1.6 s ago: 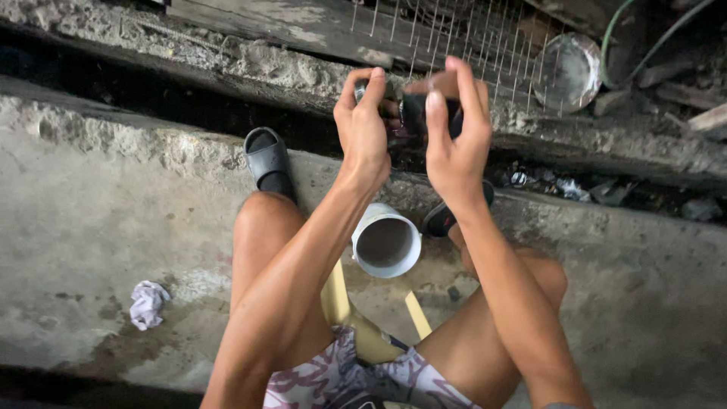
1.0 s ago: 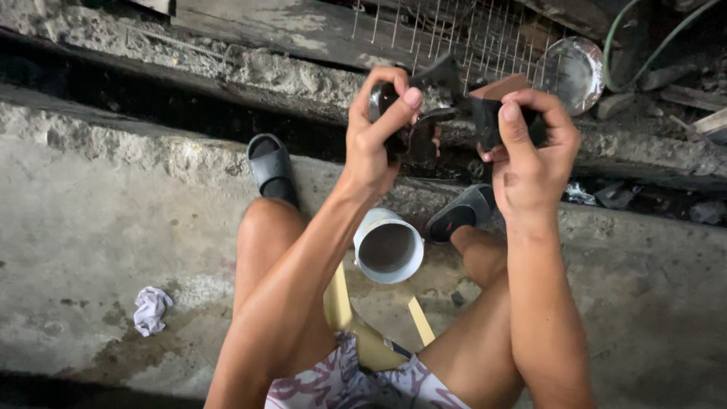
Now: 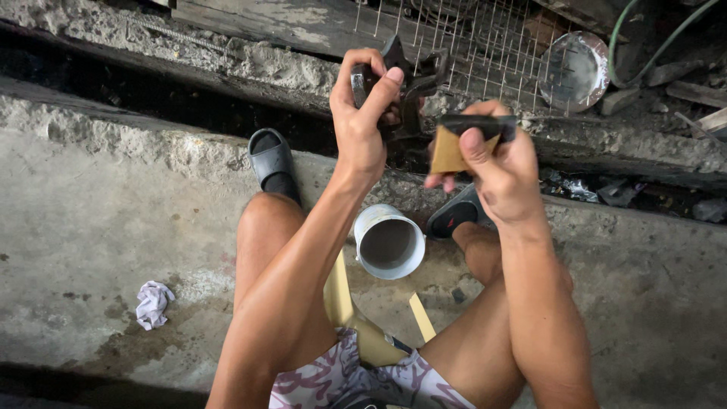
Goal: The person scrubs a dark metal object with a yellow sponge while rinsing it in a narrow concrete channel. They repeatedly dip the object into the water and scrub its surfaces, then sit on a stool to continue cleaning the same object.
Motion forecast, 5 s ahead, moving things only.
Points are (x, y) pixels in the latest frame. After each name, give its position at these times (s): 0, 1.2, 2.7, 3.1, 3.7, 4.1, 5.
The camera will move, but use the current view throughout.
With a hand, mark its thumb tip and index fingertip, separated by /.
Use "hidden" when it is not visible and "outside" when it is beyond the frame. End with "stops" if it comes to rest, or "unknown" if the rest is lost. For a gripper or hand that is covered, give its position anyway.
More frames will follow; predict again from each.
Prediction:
dark metal hinge bracket: (403, 93) (403, 101) (406, 123) (403, 130) (406, 125) (401, 119) (398, 92)
brown, black and yellow sanding sponge: (468, 139) (434, 135) (424, 125) (428, 127) (425, 142) (429, 122) (489, 113)
left hand: (396, 74)/(381, 76) (396, 80)/(382, 83) (391, 83)/(389, 86) (390, 90)/(391, 94) (395, 92)/(397, 97) (392, 90)/(391, 96) (371, 75)/(369, 77)
right hand: (471, 136)/(464, 124) (412, 143)/(441, 129) (431, 133)/(434, 116) (425, 132)/(439, 119) (440, 143)/(438, 129) (442, 143)/(442, 126) (467, 121)/(515, 73)

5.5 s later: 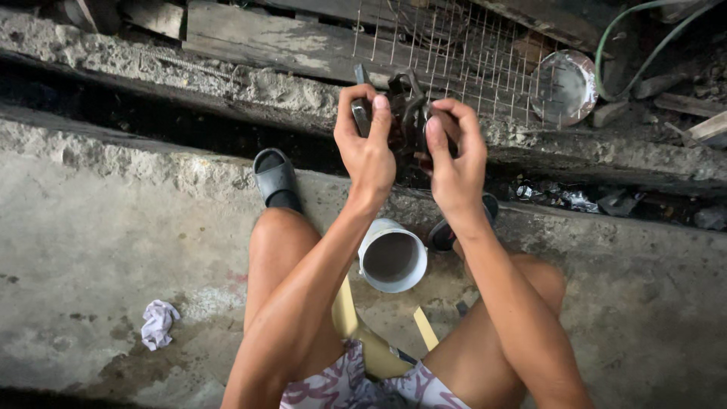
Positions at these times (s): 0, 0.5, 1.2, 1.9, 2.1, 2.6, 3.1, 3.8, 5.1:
dark metal hinge bracket: (403, 116) (402, 119) (398, 127) (406, 132) (405, 133) (407, 129) (420, 129) (419, 128) (405, 137)
brown, black and yellow sanding sponge: (443, 132) (440, 131) (466, 120) (464, 128) (461, 132) (466, 131) (477, 128) (477, 126) (466, 124)
left hand: (380, 95)/(377, 101) (379, 100)/(375, 105) (320, 92)/(374, 97) (347, 87)/(386, 97) (351, 84)/(382, 95) (407, 116)/(381, 94) (420, 139)/(398, 85) (419, 131)/(396, 94) (401, 95)/(388, 99)
right hand: (423, 130)/(430, 114) (431, 128)/(431, 117) (461, 111)/(471, 94) (446, 126)/(456, 106) (456, 133)/(451, 117) (458, 128)/(464, 106) (468, 128)/(484, 98) (466, 127)/(485, 96) (473, 116)/(456, 105)

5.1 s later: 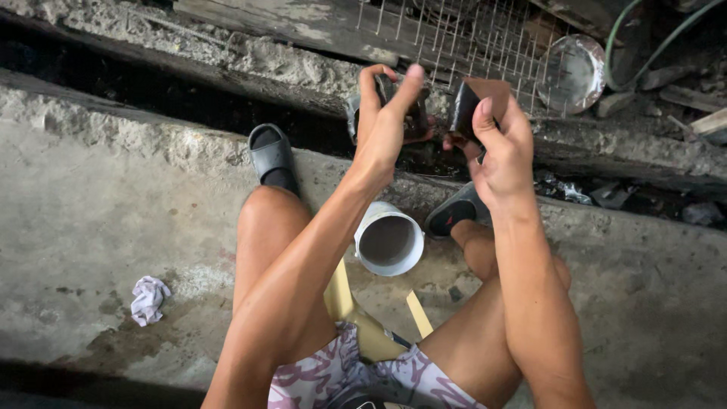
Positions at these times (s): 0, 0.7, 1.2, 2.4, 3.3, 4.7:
dark metal hinge bracket: (413, 118) (415, 113) (419, 108) (422, 127) (425, 140) (415, 129)
brown, black and yellow sanding sponge: (479, 107) (475, 109) (478, 96) (474, 117) (459, 133) (471, 126)
left hand: (413, 72)/(397, 76) (445, 97)/(405, 74) (449, 103)/(405, 74) (440, 107)/(417, 86) (406, 82)/(418, 86) (385, 79)/(410, 90)
right hand: (488, 98)/(470, 86) (496, 99)/(472, 97) (474, 101)/(502, 76) (459, 114)/(473, 100) (434, 123)/(457, 92) (453, 116)/(480, 87)

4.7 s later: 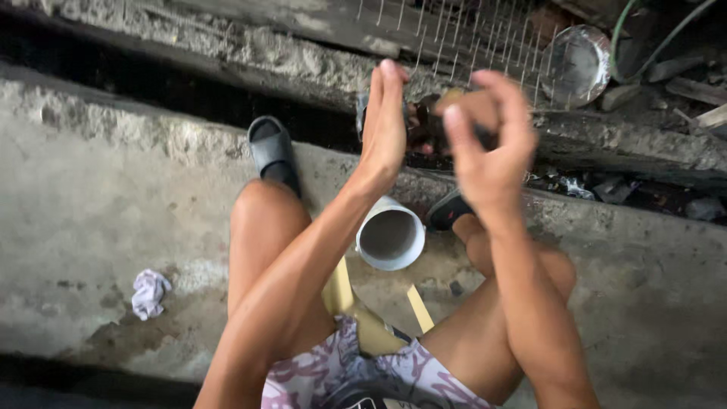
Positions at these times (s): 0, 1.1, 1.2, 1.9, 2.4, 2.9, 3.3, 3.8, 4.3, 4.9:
dark metal hinge bracket: (416, 120) (407, 117) (409, 118) (425, 130) (437, 131) (427, 146) (406, 126) (401, 120) (393, 111) (407, 111)
brown, black and yellow sanding sponge: (473, 116) (429, 117) (445, 95) (486, 72) (499, 73) (471, 82) (459, 131) (432, 146) (422, 145) (438, 99)
left hand: (384, 68)/(410, 80) (381, 66)/(398, 80) (378, 65)/(395, 73) (367, 70)/(430, 82) (416, 71)/(416, 88) (433, 106)/(411, 121) (404, 91)/(381, 107) (389, 83)/(375, 101) (377, 80)/(373, 100) (393, 65)/(389, 90)
right hand: (454, 106)/(482, 75) (425, 116)/(436, 73) (435, 106)/(449, 64) (476, 85)/(496, 63) (491, 75)/(503, 60) (469, 82)/(485, 57) (449, 122)/(482, 95) (418, 140)/(445, 114) (408, 147)/(430, 127) (424, 123)/(445, 110)

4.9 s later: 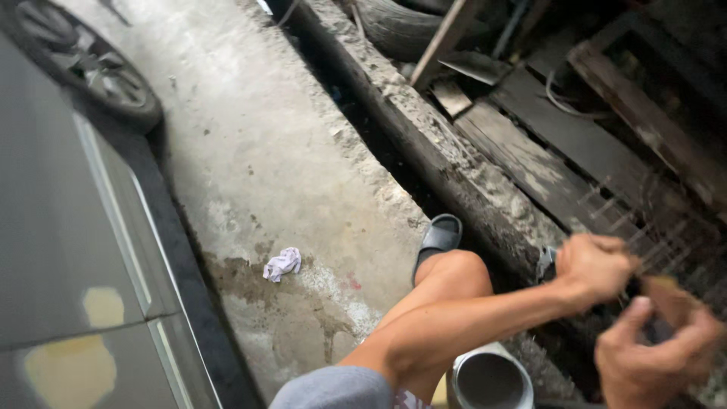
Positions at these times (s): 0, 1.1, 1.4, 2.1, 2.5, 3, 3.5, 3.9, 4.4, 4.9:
dark metal hinge bracket: (619, 298) (617, 295) (611, 300) (592, 298) (584, 299) (598, 297) (602, 302) (590, 305) (592, 296) (606, 298)
brown, black and yellow sanding sponge: (666, 309) (652, 323) (653, 323) (634, 334) (624, 338) (613, 337) (631, 338) (624, 340) (692, 336) (652, 344)
left hand: (630, 257)/(613, 271) (628, 263)/(608, 271) (617, 262)/(601, 268) (601, 265)/(575, 270) (600, 269)/(573, 272) (605, 267)/(581, 275) (607, 268)/(580, 273) (601, 267)/(576, 275) (601, 262)/(578, 270) (600, 275)/(575, 276)
right hand: (635, 318)/(670, 323) (624, 319)/(667, 335) (621, 312)/(662, 330) (606, 323)/(643, 336) (613, 328)/(650, 340) (610, 331)/(655, 336) (613, 332)/(655, 336) (606, 327)/(645, 333) (661, 329)/(694, 327) (647, 340)/(663, 338)

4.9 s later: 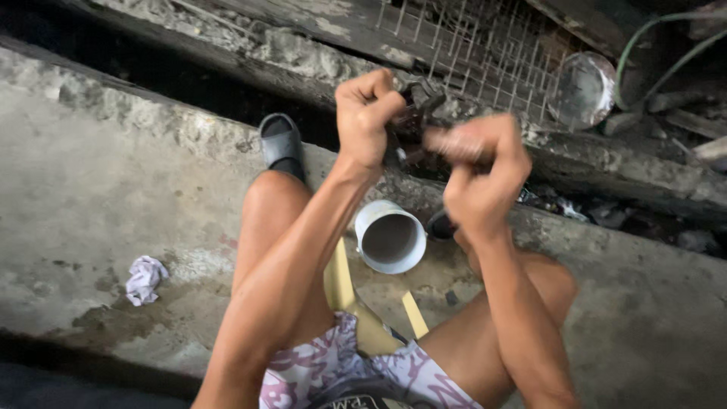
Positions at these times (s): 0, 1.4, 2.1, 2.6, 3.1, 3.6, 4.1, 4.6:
dark metal hinge bracket: (415, 123) (407, 129) (404, 115) (401, 112) (410, 138) (408, 135) (404, 129) (408, 137)
brown, black and yellow sanding sponge: (459, 148) (436, 163) (469, 146) (420, 156) (440, 116) (456, 138) (437, 155) (457, 139)
left hand: (400, 102)/(381, 118) (396, 86)/(379, 111) (358, 50)/(387, 93) (346, 61)/(388, 100) (366, 75)/(406, 114) (356, 68)/(398, 120) (357, 53)/(381, 108) (362, 59)/(383, 110)
right hand: (455, 145)/(464, 137) (428, 151)/(445, 141) (432, 146)/(457, 135) (401, 154)/(418, 143) (420, 133)/(450, 143) (440, 140)/(469, 141) (427, 152)/(444, 143) (442, 140)/(454, 127)

